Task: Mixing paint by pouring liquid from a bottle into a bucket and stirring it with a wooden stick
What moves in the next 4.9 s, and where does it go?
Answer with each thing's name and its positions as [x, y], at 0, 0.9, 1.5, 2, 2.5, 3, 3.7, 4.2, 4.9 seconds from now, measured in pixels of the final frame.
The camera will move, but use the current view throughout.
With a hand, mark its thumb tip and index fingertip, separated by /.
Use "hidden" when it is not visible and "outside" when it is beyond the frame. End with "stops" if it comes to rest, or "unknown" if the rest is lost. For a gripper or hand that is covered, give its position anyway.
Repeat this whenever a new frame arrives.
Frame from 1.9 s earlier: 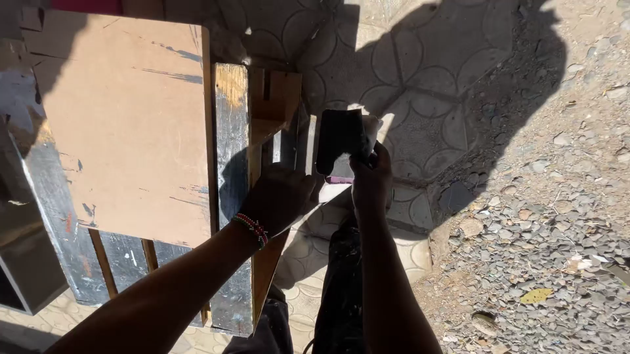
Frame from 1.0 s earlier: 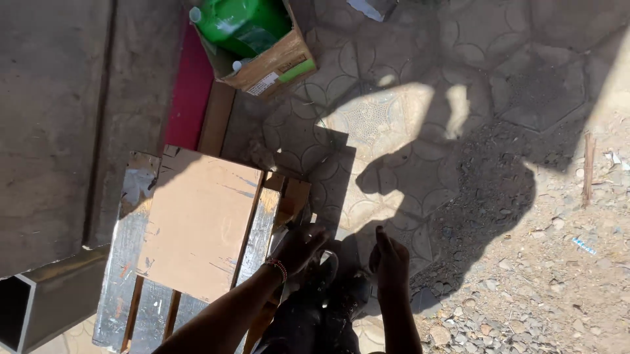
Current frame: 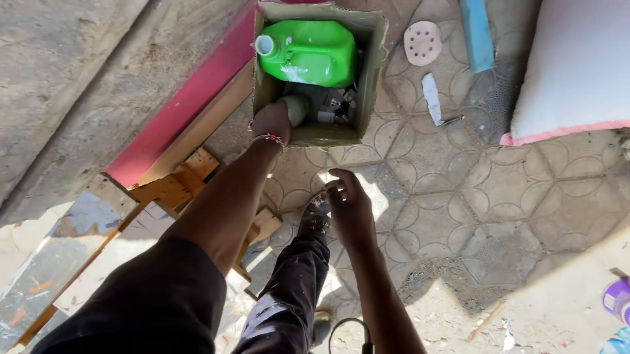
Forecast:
translucent plastic bottle of yellowish liquid: [293, 108] outside outside outside outside outside outside outside [333, 326]
metal can of black paint: hidden outside outside outside outside outside outside [553, 274] [357, 216]
metal can lid with orange rag: hidden outside outside outside outside outside outside [565, 271] [354, 216]
white bottle cap: [346, 168] outside outside outside outside outside outside outside [323, 329]
left hand: [285, 117]/[275, 117] outside outside outside outside outside outside [496, 344]/[478, 330] [340, 301]/[327, 298]
right hand: [330, 189]/[330, 172] outside outside outside outside outside outside [595, 320]/[579, 281] [397, 241]/[394, 232]

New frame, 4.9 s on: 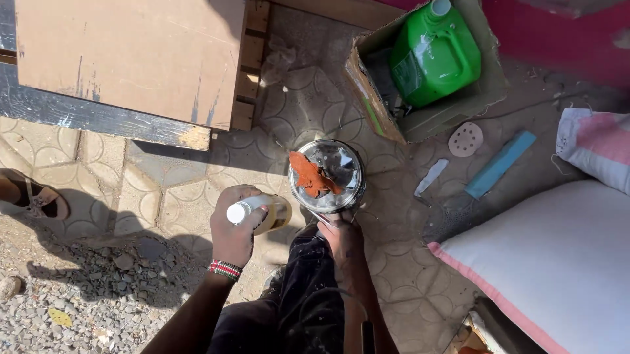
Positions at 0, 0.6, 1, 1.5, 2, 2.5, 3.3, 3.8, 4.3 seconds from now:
translucent plastic bottle of yellowish liquid: [266, 212] [270, 166] [256, 173] [273, 168] [282, 193] [288, 197] [307, 190] [301, 192] [307, 188]
metal can of black paint: [326, 177] [327, 137] [323, 142] [316, 132] stops
metal can lid with orange rag: [324, 175] [326, 131] [321, 139] [315, 129] stops
white bottle cap: [236, 212] [259, 171] [251, 170] [265, 160] hidden hidden hidden hidden hidden
left hand: [267, 209]/[256, 199] [281, 168]/[278, 161] [265, 172]/[265, 158] [267, 171]/[256, 140] [274, 192]/[277, 185] [273, 189]/[267, 188] [285, 194]/[297, 179] [281, 172]/[266, 184] [286, 195]/[295, 176]
right hand: [327, 223]/[331, 215] [319, 171]/[323, 160] [325, 177]/[339, 173] [277, 206]/[283, 154] [268, 222]/[275, 170] [287, 223]/[300, 174] [293, 218]/[312, 166] [291, 218]/[312, 166] [301, 214]/[321, 162]

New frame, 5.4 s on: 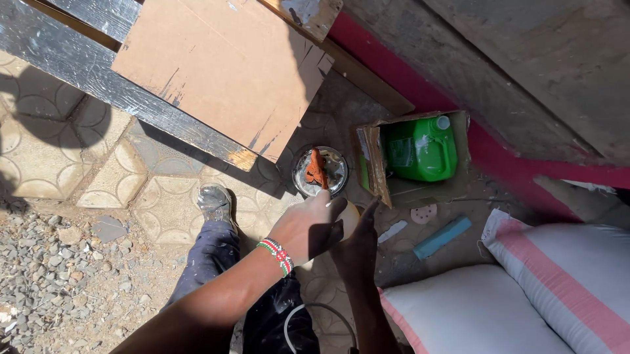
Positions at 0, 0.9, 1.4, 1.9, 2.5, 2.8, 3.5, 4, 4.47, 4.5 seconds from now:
translucent plastic bottle of yellowish liquid: [348, 218] [344, 235] [347, 240] [330, 232] [306, 215] [308, 210] [308, 200] [309, 194] [320, 204] [322, 206]
white bottle cap: hidden hidden hidden [320, 221] [309, 203] [302, 193] [309, 197] [317, 186] hidden hidden
white plastic seal ring: hidden hidden hidden [295, 198] [250, 106] stops
left hand: [344, 226]/[325, 212] [338, 243]/[321, 228] [333, 225]/[321, 222] [311, 196]/[298, 200] [306, 215]/[315, 196] [310, 196]/[305, 190] [279, 116]/[269, 105] [312, 176]/[301, 168] [324, 205]/[307, 192] [324, 204]/[307, 194]
right hand: [339, 223]/[378, 197] [325, 250]/[353, 208] [325, 253]/[343, 214] [309, 249]/[346, 210] [295, 233]/[320, 199] [310, 231]/[324, 200] [294, 224]/[326, 190] [295, 214]/[322, 188] [296, 217]/[322, 199] [296, 219]/[323, 199]

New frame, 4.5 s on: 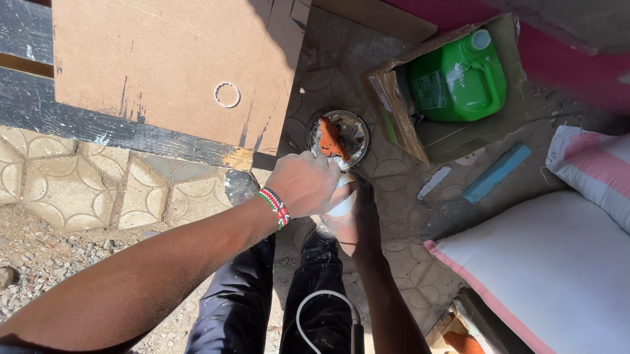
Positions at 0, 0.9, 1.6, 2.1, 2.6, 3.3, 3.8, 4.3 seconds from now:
translucent plastic bottle of yellowish liquid: [342, 199] [379, 214] [396, 167] stops
metal can of black paint: [338, 139] [338, 139] [338, 139] [338, 139] [337, 140] [346, 145] [345, 151] [343, 154]
metal can lid with orange rag: [339, 138] [339, 138] [339, 138] [339, 138] [335, 144] [346, 151] [345, 156] [344, 159]
left hand: [348, 187]/[325, 178] [366, 177]/[359, 183] [342, 195]/[346, 202] [310, 168]/[310, 167] [306, 167]/[309, 165] [316, 167]/[311, 161] [319, 168]/[310, 160] [322, 169]/[310, 159]
right hand: [320, 207]/[346, 179] [357, 226]/[393, 198] [380, 175]/[414, 169] [380, 180]/[399, 177] [369, 141]/[370, 137] [381, 155]/[379, 156] [378, 166]/[377, 166] [377, 171]/[376, 171]

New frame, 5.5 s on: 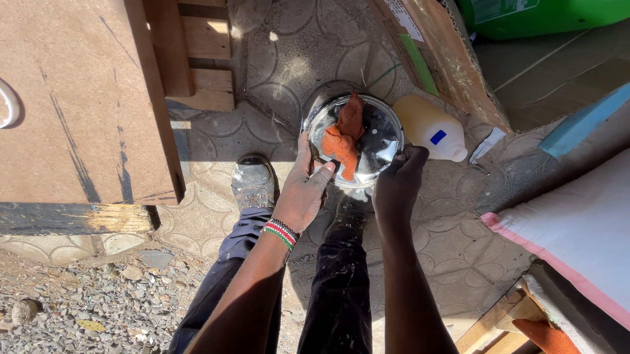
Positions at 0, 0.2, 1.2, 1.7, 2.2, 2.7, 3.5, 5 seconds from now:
translucent plastic bottle of yellowish liquid: [430, 128] [430, 128] [430, 128] [430, 128] [433, 174] [346, 242] [345, 240] [356, 246]
metal can lid with orange rag: [354, 140] [356, 141] [393, 201] [388, 172] stops
left hand: [326, 163]/[304, 140] [323, 162]/[307, 143] [375, 210]/[369, 207] [390, 189]/[390, 193] [334, 217]/[341, 220] [301, 189]/[314, 195] [299, 190]/[307, 197] [302, 180]/[311, 188]
right hand: [402, 154]/[403, 155] [409, 155]/[409, 155] [425, 200]/[423, 196] [397, 149]/[464, 131] [405, 186]/[454, 158] [315, 285]/[355, 247] [321, 282]/[346, 256] [338, 257]/[366, 217]

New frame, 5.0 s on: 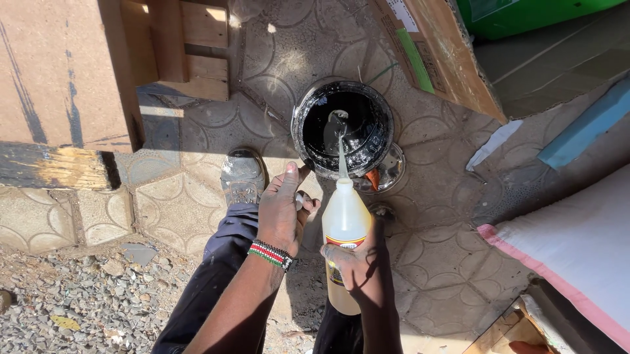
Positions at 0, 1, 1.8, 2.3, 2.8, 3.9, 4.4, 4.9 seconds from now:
translucent plastic bottle of yellowish liquid: [346, 241] [351, 233] [351, 214] [362, 198] [350, 200] [355, 214] [364, 215] [369, 215]
small translucent bottle stopper: hidden hidden [304, 151] [309, 146] [327, 175] hidden hidden hidden
left hand: [294, 168]/[303, 178] [286, 153]/[294, 168] [306, 149]/[307, 148] [315, 150]/[314, 138] [339, 181]/[337, 160] [348, 206]/[342, 192] [361, 204]/[357, 189] [358, 197]/[360, 188]
right hand: [327, 252]/[360, 213] [328, 237]/[363, 208] [328, 234]/[368, 195] [320, 214]/[369, 176] [327, 226]/[366, 182] [343, 229]/[365, 189] [355, 236]/[381, 195] [360, 236]/[383, 192]

